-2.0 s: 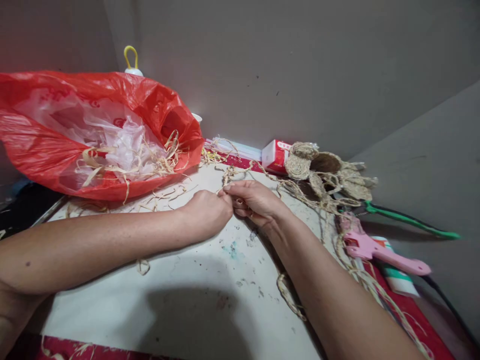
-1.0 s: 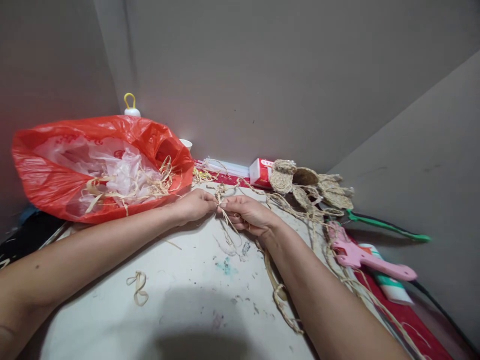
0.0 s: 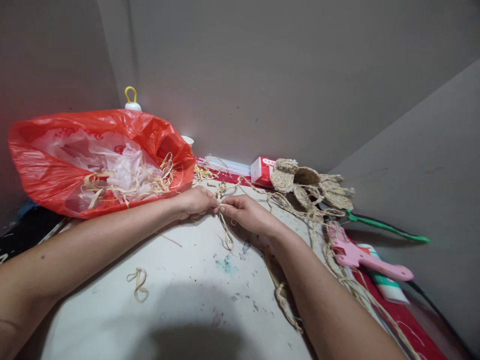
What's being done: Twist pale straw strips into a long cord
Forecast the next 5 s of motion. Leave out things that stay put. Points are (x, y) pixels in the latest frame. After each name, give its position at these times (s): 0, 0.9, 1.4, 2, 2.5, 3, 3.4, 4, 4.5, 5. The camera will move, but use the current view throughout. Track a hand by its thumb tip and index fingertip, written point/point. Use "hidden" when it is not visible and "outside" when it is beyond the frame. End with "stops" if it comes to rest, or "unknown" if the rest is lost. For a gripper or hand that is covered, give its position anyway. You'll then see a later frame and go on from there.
left hand: (220, 205)/(217, 211) (223, 203)/(210, 205) (221, 204)/(216, 210) (222, 206)/(219, 213) (221, 208)/(220, 214) (212, 182)/(208, 187) (168, 153)/(168, 156) (178, 144)/(171, 152) (151, 144)/(147, 147) (135, 187)/(130, 185)
right hand: (220, 210)/(222, 216) (218, 214)/(215, 221) (195, 280)/(209, 291) (215, 198)/(219, 211) (218, 204)/(223, 211) (220, 201)/(231, 208) (219, 202)/(230, 209) (218, 202)/(229, 210) stops

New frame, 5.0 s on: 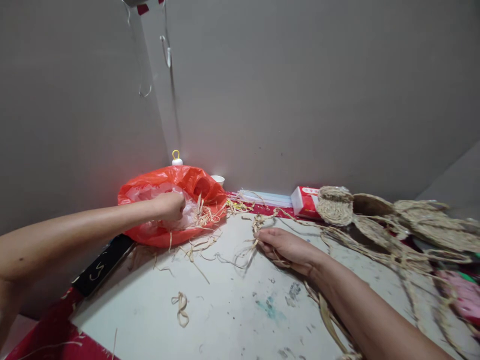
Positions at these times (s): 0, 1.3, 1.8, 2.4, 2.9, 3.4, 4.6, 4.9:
left hand: (181, 218)/(178, 216) (176, 200)/(180, 200) (188, 207)/(193, 210) (185, 202)/(182, 207) (183, 217)/(175, 223) (192, 279)/(197, 285) (207, 261)/(203, 259) (201, 266)/(199, 267)

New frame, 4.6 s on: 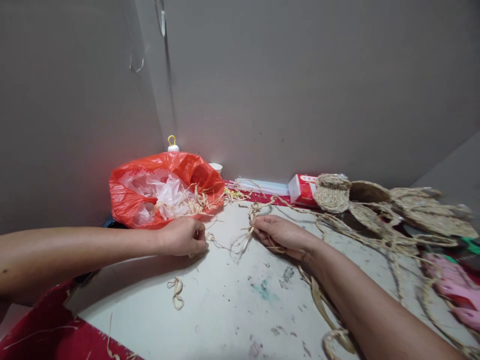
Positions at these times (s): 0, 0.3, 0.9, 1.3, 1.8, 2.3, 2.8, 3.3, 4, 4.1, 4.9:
thin pale straw strip: hidden hidden hidden (196, 208) (215, 219) (239, 222) (239, 234) (235, 240) (234, 236) (234, 237) hidden
left hand: (203, 247)/(199, 246) (197, 252)/(194, 253) (181, 251)/(196, 250) (184, 224)/(206, 205) (214, 222)/(205, 234) (245, 216)/(241, 219) (252, 227)/(246, 223) (249, 226)/(247, 223) (247, 224)/(243, 224) (246, 225)/(244, 225) (248, 231)/(252, 223)

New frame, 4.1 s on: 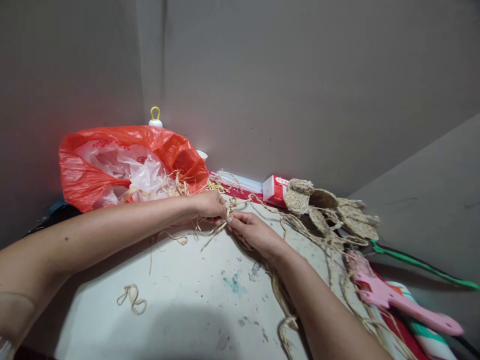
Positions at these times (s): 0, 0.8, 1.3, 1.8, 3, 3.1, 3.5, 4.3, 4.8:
left hand: (225, 219)/(223, 220) (227, 226)/(230, 217) (222, 213)/(226, 209) (229, 223)/(228, 226) (228, 217)/(227, 226) (230, 217)/(225, 223) (231, 225)/(229, 228) (233, 222)/(223, 223) (230, 218)/(229, 224)
right hand: (223, 217)/(233, 229) (226, 219)/(239, 229) (226, 219)/(237, 225) (229, 222)/(234, 228) (229, 222)/(233, 228) (229, 222)/(234, 228) (225, 226)/(236, 234) (231, 228)/(228, 238) (216, 264)/(234, 286)

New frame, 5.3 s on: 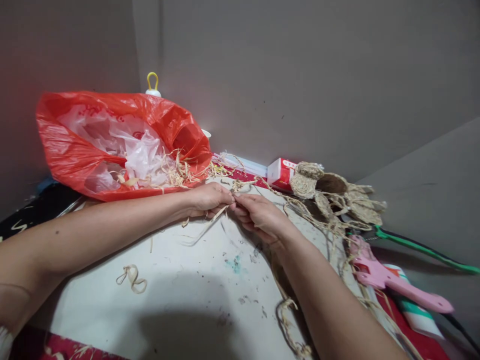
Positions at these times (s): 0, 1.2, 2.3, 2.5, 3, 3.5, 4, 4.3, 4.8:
left hand: (235, 203)/(234, 208) (231, 213)/(234, 219) (232, 205)/(228, 206) (232, 205)/(228, 212) (234, 208)/(228, 209) (234, 206)/(231, 211) (236, 204)/(229, 204) (234, 205)/(230, 206) (234, 205)/(229, 211)
right hand: (228, 195)/(234, 210) (229, 204)/(245, 212) (232, 206)/(244, 212) (232, 208)/(241, 214) (230, 212)/(239, 217) (233, 209)/(233, 219) (222, 220)/(220, 229) (200, 282)/(217, 301) (226, 197)/(230, 208)

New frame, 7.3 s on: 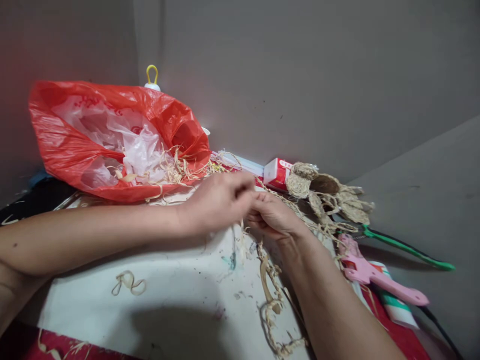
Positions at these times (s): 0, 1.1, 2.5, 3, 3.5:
twisted pale straw cord: (245, 218) (235, 208) (227, 197) (227, 218) hidden
thin pale straw strip: hidden hidden hidden (157, 170) (172, 152)
left hand: (245, 208)/(247, 216) (239, 208)/(234, 215) (230, 212)/(227, 214) (234, 198)/(235, 198) unknown

